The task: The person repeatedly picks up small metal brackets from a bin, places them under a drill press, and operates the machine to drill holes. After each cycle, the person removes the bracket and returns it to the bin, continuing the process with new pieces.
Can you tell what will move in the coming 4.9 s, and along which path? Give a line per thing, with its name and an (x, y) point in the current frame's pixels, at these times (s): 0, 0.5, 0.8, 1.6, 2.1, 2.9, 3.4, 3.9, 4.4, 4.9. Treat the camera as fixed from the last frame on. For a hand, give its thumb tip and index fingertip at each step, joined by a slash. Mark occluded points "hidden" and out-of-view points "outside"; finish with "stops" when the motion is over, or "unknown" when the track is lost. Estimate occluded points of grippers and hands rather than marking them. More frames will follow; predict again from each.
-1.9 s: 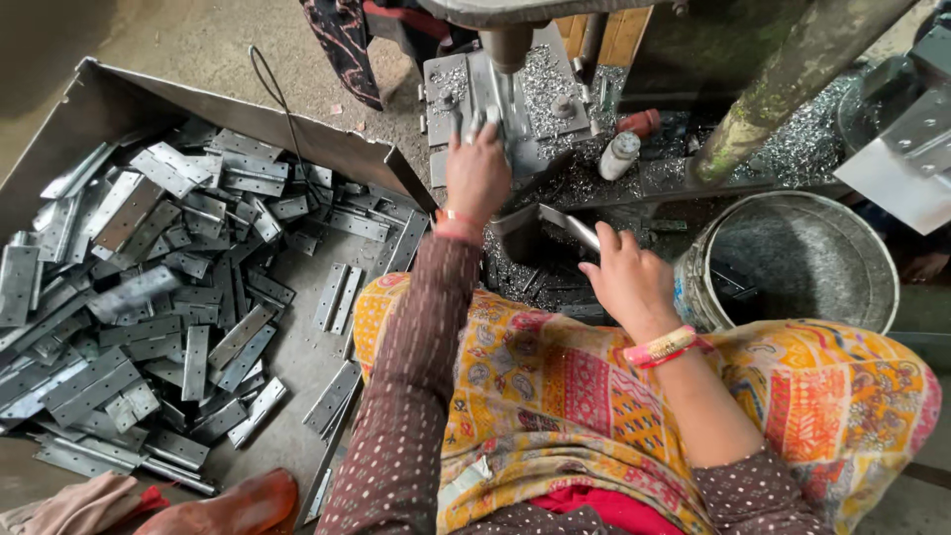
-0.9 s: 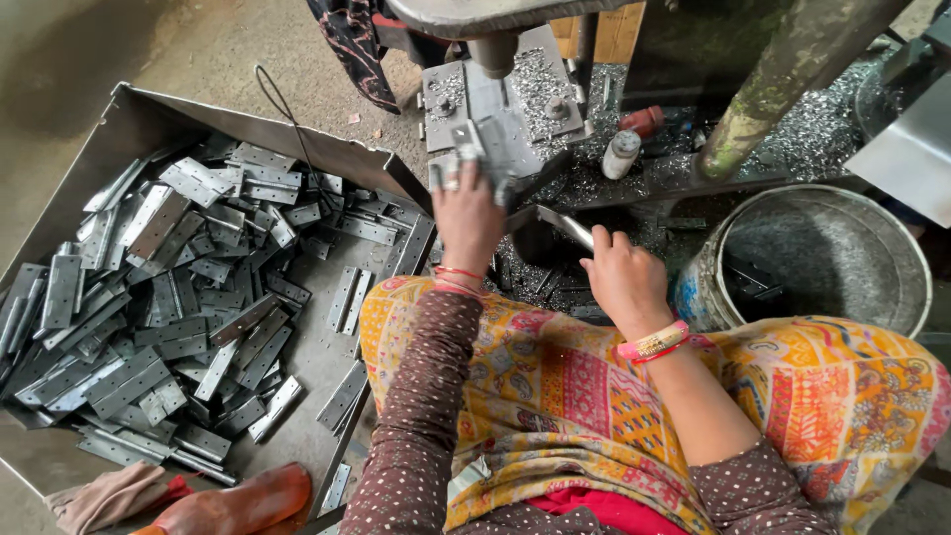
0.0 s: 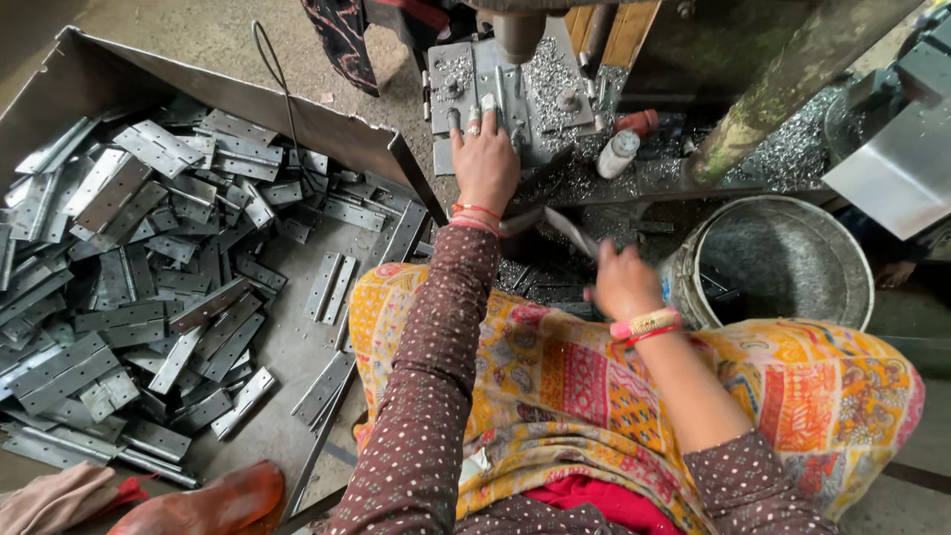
drill press feed lever: (576, 238) (582, 229) (579, 244) (606, 235) (604, 223) (593, 239) (614, 212) (617, 217) (590, 243) (575, 232)
steel hinge bracket: (501, 98) (504, 86) (500, 73) (490, 71) stops
steel hinge bracket: (331, 287) (331, 287) (331, 287) (331, 287) (329, 256) (359, 150) hidden hidden hidden hidden
steel hinge bracket: (208, 305) (208, 305) (208, 305) (208, 305) (208, 305) (208, 305) (208, 305) (190, 293) (361, 121) (501, 146)
left hand: (510, 140)/(501, 136) (510, 140)/(510, 141) (511, 140)/(508, 143) (400, 166)/(401, 147) (331, 280)/(308, 256) (370, 164)/(358, 132) (261, 304)/(244, 284) (216, 292)/(218, 288) (396, 163)/(381, 132) (514, 188)/(499, 178)
right hand: (585, 293)/(612, 245) (584, 284)/(614, 249) (585, 311)/(614, 251) (604, 269)/(626, 234) (616, 255)/(632, 229) (597, 268)/(612, 237) (639, 252)/(650, 233) (644, 257)/(655, 242) (593, 264)/(608, 241) (582, 262)/(598, 238)

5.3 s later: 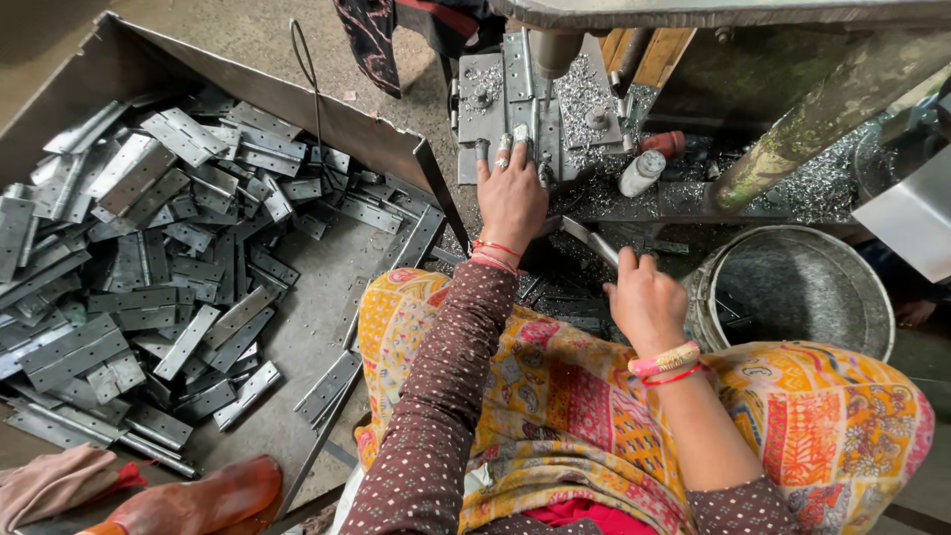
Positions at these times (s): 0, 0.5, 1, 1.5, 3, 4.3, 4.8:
drill press feed lever: (600, 247) (607, 246) (594, 259) (592, 266) (601, 247) stops
steel hinge bracket: (533, 137) (538, 127) (533, 121) (533, 105) (500, 144) (516, 123) (524, 117)
left hand: (536, 181)/(530, 167) (541, 183)/(538, 179) (538, 160)/(533, 151) (531, 158)/(533, 159) (504, 172)/(498, 129) (508, 160)/(496, 146) (531, 166)/(526, 167)
right hand: (609, 291)/(630, 270) (609, 295)/(638, 263) (599, 311)/(630, 267) (594, 319)/(624, 263) (604, 268)/(621, 230) (601, 299)/(625, 271) (606, 293)/(627, 267)

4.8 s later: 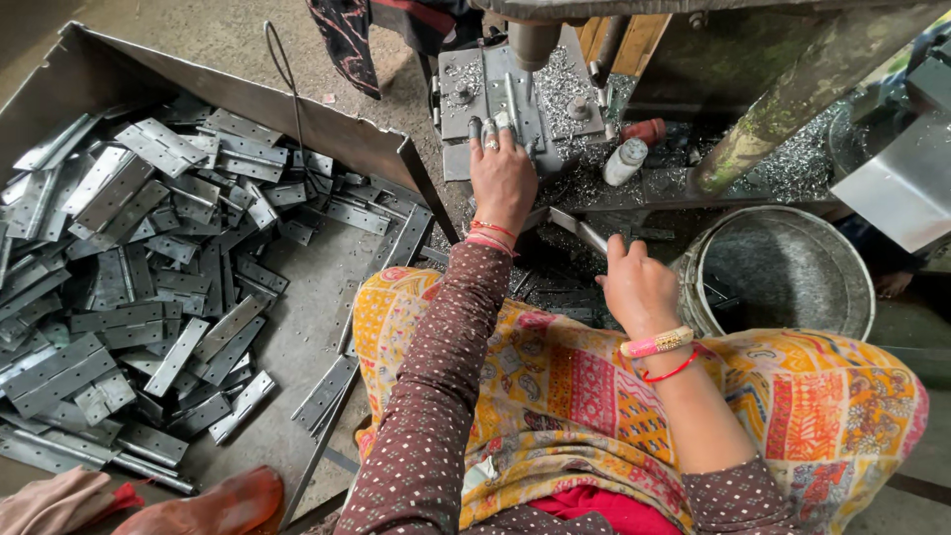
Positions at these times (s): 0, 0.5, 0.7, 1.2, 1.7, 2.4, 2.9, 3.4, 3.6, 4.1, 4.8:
drill press feed lever: (590, 236) (583, 245) (591, 226) (591, 234) (587, 246) (589, 232) (588, 244) (593, 253) (603, 246) (623, 226) (620, 226)
steel hinge bracket: (511, 107) (510, 103) (517, 84) (515, 80) (507, 80) (510, 75) (511, 79) (522, 74) (515, 80) stops
steel hinge bracket: (227, 324) (227, 324) (227, 324) (227, 324) (227, 324) (227, 324) (227, 324) (227, 324) (227, 324) (224, 318) (288, 317)
left hand: (520, 156)/(514, 157) (518, 140)/(509, 139) (530, 128)/(523, 136) (520, 132)/(513, 148) (506, 126)/(503, 124) (516, 125)/(503, 136) (508, 128)/(503, 129) (523, 119)/(517, 131) (464, 152)/(458, 135) (234, 314)/(236, 302) (290, 325)/(274, 312)
right hand: (600, 279)/(620, 252) (593, 299)/(618, 250) (595, 282)/(624, 247) (594, 294)/(623, 256) (592, 298)/(618, 253) (591, 285)/(621, 249) (591, 300)/(620, 254) (598, 317)/(626, 262) (615, 299)/(639, 271) (652, 271)/(667, 251) (642, 267)/(658, 249)

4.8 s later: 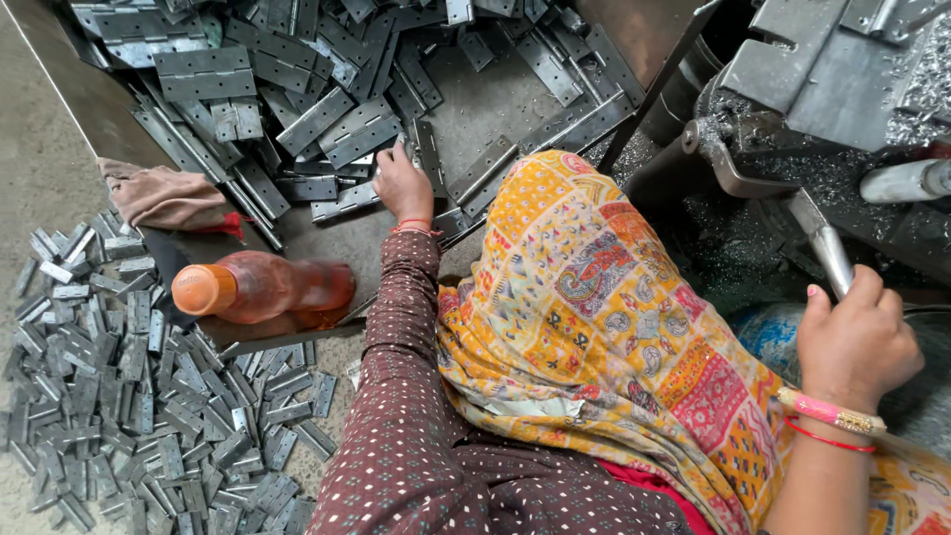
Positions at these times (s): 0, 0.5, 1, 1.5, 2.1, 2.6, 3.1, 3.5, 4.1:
drill press feed lever: (826, 250) (826, 251) (808, 264) (798, 258) (788, 253) (767, 252) (750, 256) stops
steel hinge bracket: (421, 153) (445, 142) outside (820, 102) (846, 90) (864, 88) (871, 54) (869, 49) (891, 10)
left hand: (408, 161)/(399, 139) (439, 171)/(431, 148) (598, 55)/(615, 10) (743, 118)/(731, 66) (777, 143)/(775, 125) (776, 138)/(785, 120) (780, 116)/(779, 104) (779, 116)/(780, 100) (805, 92)/(800, 88)
right hand: (817, 305)/(856, 298) (816, 300)/(855, 299) (788, 302)/(832, 290) (777, 297)/(819, 285) (770, 300)/(812, 282) (735, 313)/(792, 291) (717, 321)/(778, 286) (712, 316)/(780, 281) (710, 316)/(779, 280)

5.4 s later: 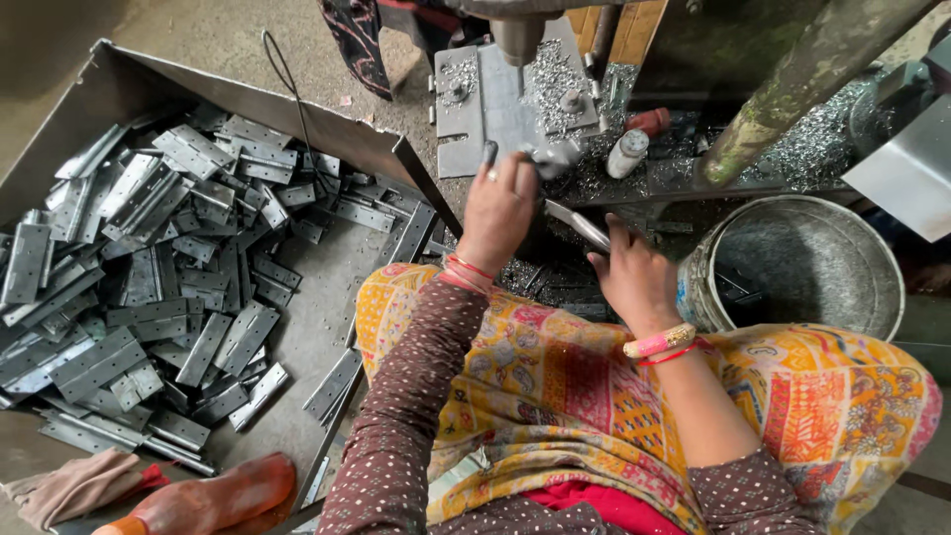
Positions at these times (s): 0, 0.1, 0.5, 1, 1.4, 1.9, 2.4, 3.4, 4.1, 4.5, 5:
drill press feed lever: (587, 229) (584, 229) (586, 228) (587, 241) (589, 222) (591, 233) (592, 240) (591, 236) (618, 210) (616, 228) (599, 233)
steel hinge bracket: (547, 158) (515, 128) (472, 137) (522, 120) (519, 116) (517, 114) (517, 99) (510, 53) (513, 63) stops
steel hinge bracket: (247, 337) (247, 337) (247, 337) (247, 337) (247, 337) (247, 337) (247, 337) (247, 337) (223, 312) (264, 275) (521, 147)
left hand: (529, 176)/(528, 170) (504, 149)/(501, 141) (478, 163)/(450, 144) (523, 165)/(514, 145) (521, 150)/(515, 143) (519, 146)/(514, 136) (524, 136)/(519, 125) (526, 112)/(524, 126) (257, 312)/(248, 303) (283, 269)/(264, 244) (530, 189)/(515, 162)
right hand: (592, 257)/(613, 215) (592, 256)/(611, 216) (591, 257)/(609, 219) (600, 297)/(626, 249) (595, 281)/(624, 239) (597, 288)/(625, 249) (597, 293)/(628, 244) (603, 301)/(628, 258) (655, 262)/(663, 234) (629, 263)/(646, 239) (611, 265)/(621, 233)

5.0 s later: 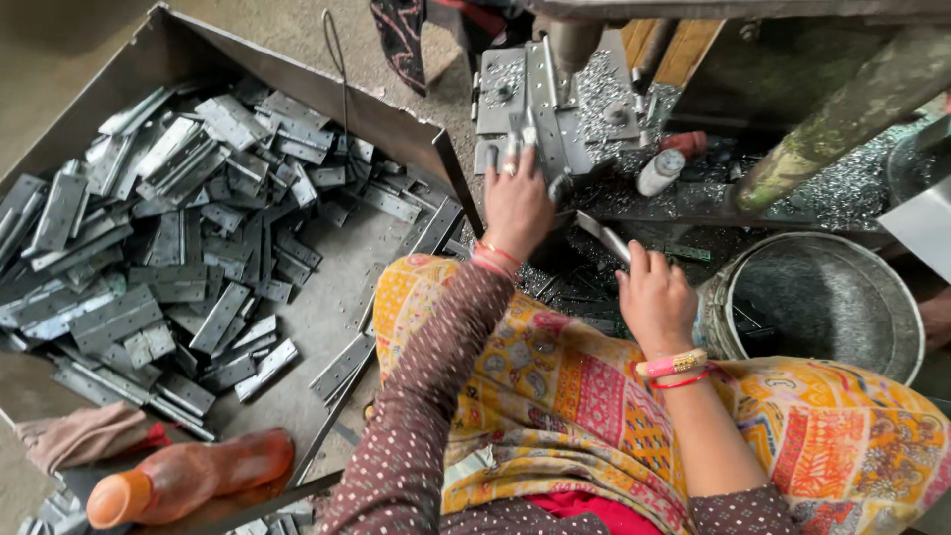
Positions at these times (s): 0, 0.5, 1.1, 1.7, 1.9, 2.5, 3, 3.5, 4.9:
drill press feed lever: (611, 241) (604, 242) (596, 251) (597, 252) (599, 250) (599, 263) (610, 246) (614, 247) (613, 253)
steel hinge bracket: (547, 141) (544, 137) (532, 123) (524, 103) (529, 87) (536, 66) (554, 139) (594, 182) (556, 126)
left hand: (548, 191)/(536, 163) (554, 174)/(543, 165) (545, 166)/(541, 151) (541, 155)/(540, 146) (550, 135)/(550, 140) (544, 119)/(544, 128) (552, 206)/(555, 194) (559, 195)/(564, 180) (548, 168)/(546, 149)
right hand: (620, 273)/(634, 243) (613, 274)/(629, 247) (600, 311)/(633, 266) (601, 311)/(635, 263) (599, 312)/(633, 266) (601, 322)/(633, 268) (610, 282)/(641, 238) (613, 277)/(642, 235) (614, 307)/(646, 268)

